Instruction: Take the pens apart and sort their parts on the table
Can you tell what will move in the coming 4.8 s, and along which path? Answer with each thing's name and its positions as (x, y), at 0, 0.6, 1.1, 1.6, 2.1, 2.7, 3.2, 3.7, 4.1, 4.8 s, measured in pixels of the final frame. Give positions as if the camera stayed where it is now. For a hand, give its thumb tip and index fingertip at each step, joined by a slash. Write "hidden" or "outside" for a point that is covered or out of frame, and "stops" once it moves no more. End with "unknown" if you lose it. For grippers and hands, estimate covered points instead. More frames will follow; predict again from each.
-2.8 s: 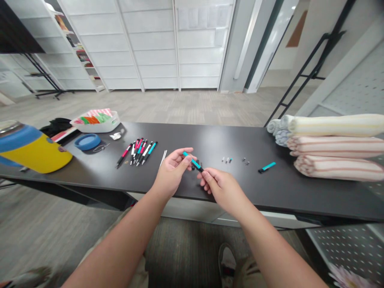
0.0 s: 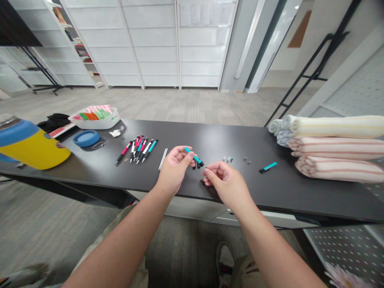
teal pen barrel: (194, 157) (196, 158) (197, 159) (197, 159) (197, 159) (210, 162) (222, 166) (220, 164) (222, 161) (249, 165)
left hand: (195, 153)/(191, 150) (197, 155)/(194, 152) (197, 155)/(194, 152) (198, 155)/(194, 152) (197, 155)/(194, 152) (210, 164)/(207, 160) (211, 169)/(211, 164) (212, 172)/(212, 169) (212, 172)/(212, 167) (216, 173)/(214, 175)
right hand: (204, 169)/(206, 172) (237, 169)/(234, 168) (236, 165)/(233, 164) (235, 164)/(233, 162) (235, 164)/(234, 162) (220, 164)/(219, 164) (229, 164)/(229, 163) (226, 162)/(224, 159) (230, 161)/(227, 157) (253, 152)/(249, 150)

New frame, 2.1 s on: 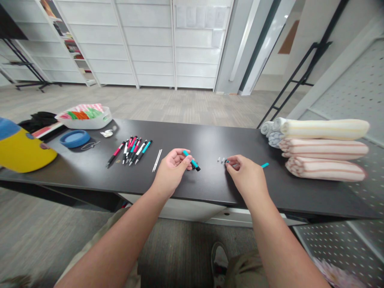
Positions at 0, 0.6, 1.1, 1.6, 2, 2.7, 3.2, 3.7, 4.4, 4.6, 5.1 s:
teal pen barrel: (191, 160) (205, 163) (217, 167) (214, 165) (217, 162) (242, 166) (236, 169) (231, 172) (229, 173) stops
small white pen plunger: hidden hidden hidden hidden (212, 173) (213, 175) (210, 169) (208, 166) (210, 168) stops
left hand: (192, 156)/(189, 154) (205, 166)/(201, 161) (205, 171)/(206, 166) (207, 173)/(207, 171) (206, 173)/(207, 168) (211, 174)/(209, 176) (211, 173)/(209, 171) (205, 168)/(206, 168) (208, 170)/(208, 170) stops
right hand: (229, 165)/(228, 163) (214, 166)/(213, 165) (223, 166)/(224, 164) (220, 163)/(218, 161) (224, 162)/(222, 159) (246, 153)/(243, 152) (214, 171)/(213, 174) (218, 167)/(216, 170) (214, 171)/(212, 172) stops

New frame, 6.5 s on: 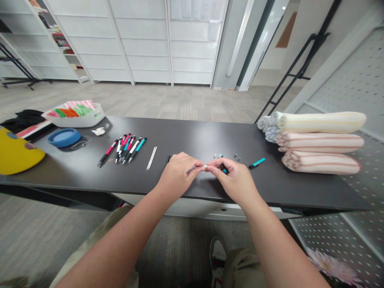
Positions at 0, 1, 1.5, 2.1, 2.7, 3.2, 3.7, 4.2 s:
teal pen barrel: (224, 169) (225, 173) (231, 169) (226, 171) (227, 167) (228, 164) (241, 161) (248, 160)
left hand: (204, 168)/(203, 169) (206, 174)/(204, 174) (206, 173)/(205, 172) (205, 171)/(205, 171) (204, 171)/(204, 170) (208, 166)/(210, 168) (212, 161)/(213, 162) (212, 160)/(211, 161)
right hand: (208, 168)/(208, 168) (209, 172)/(209, 174) (214, 169)/(213, 169) (210, 168)/(209, 166) (212, 165)/(212, 168) (219, 162)/(221, 165) (226, 155)/(228, 157) (247, 155)/(237, 147)

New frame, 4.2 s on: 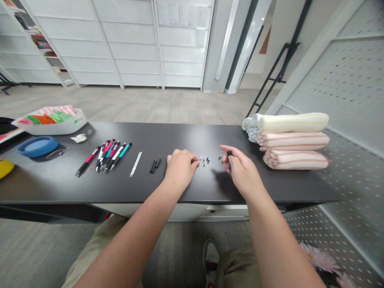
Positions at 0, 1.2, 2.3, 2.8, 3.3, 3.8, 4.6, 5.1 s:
teal pen barrel: (230, 162) (243, 171) (250, 171) stops
teal pen with black grip: (121, 155) hidden (121, 153) (160, 160) (181, 162) (188, 156) (178, 173) (176, 175)
left hand: (198, 163)/(197, 164) (168, 184)/(167, 185) (118, 164)/(112, 166) (143, 169)/(142, 169) (152, 175)/(152, 165) (164, 174)/(167, 163) (164, 179)/(159, 180) (161, 174)/(157, 184)
right hand: (229, 156)/(220, 149) (248, 172)/(246, 176) (192, 178)/(193, 182) (186, 173)/(186, 167) (194, 165)/(194, 172) (200, 160)/(199, 166) (191, 168)/(193, 178) (183, 176)/(182, 173)

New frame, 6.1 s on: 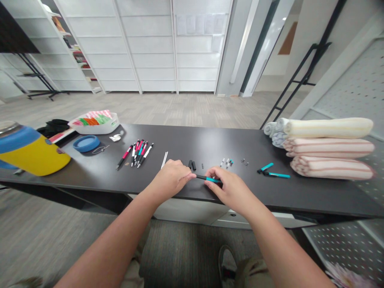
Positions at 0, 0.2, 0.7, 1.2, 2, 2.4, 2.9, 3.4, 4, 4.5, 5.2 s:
teal pen with black grip: (209, 178) (208, 179) (210, 175) (217, 172) (213, 175) (213, 173) (260, 154) (259, 162) (254, 160) (209, 173) (206, 182)
left hand: (195, 176)/(186, 182) (194, 176)/(188, 181) (190, 171)/(192, 169) (189, 169)/(195, 165) (196, 178)/(202, 177) (202, 175)/(202, 175) (206, 177)/(204, 172) (204, 175)/(203, 176) (203, 176)/(203, 178) (202, 178)/(203, 167) (199, 184)/(200, 180)
right hand: (206, 182)/(206, 181) (205, 183)/(199, 179) (209, 178)/(204, 176) (210, 175)/(210, 172) (200, 180)/(207, 184) (206, 175)/(208, 179) (248, 156)/(250, 157) (252, 167)/(254, 168) (248, 164)/(251, 166) (211, 178)/(210, 179) (205, 184)/(204, 186)

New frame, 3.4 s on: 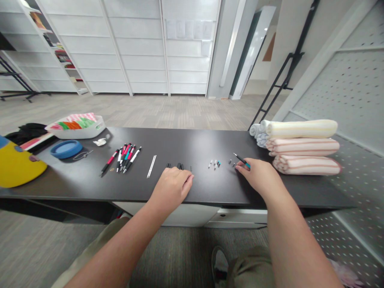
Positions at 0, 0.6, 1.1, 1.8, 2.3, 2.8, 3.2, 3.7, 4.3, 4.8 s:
teal pen with black grip: (244, 162) (240, 161) (197, 176) (194, 184) (191, 186) (192, 187) (191, 189) (194, 183) (187, 191) (187, 191)
left hand: (191, 178)/(191, 179) (191, 178)/(191, 180) (190, 181)/(191, 170) (187, 188)/(188, 183) (186, 189)/(183, 189) (185, 190)/(181, 192) (183, 193)/(178, 196) (179, 195)/(177, 177) (183, 197)/(177, 196) (174, 192)/(171, 195)
right hand: (238, 167)/(240, 169) (235, 165)/(237, 166) (199, 181)/(198, 181) (192, 187)/(192, 189) (192, 188)/(195, 193) (192, 191)/(194, 194) (191, 192)/(193, 196) (196, 186)/(197, 191) (191, 193)/(195, 198) (194, 192)/(195, 197)

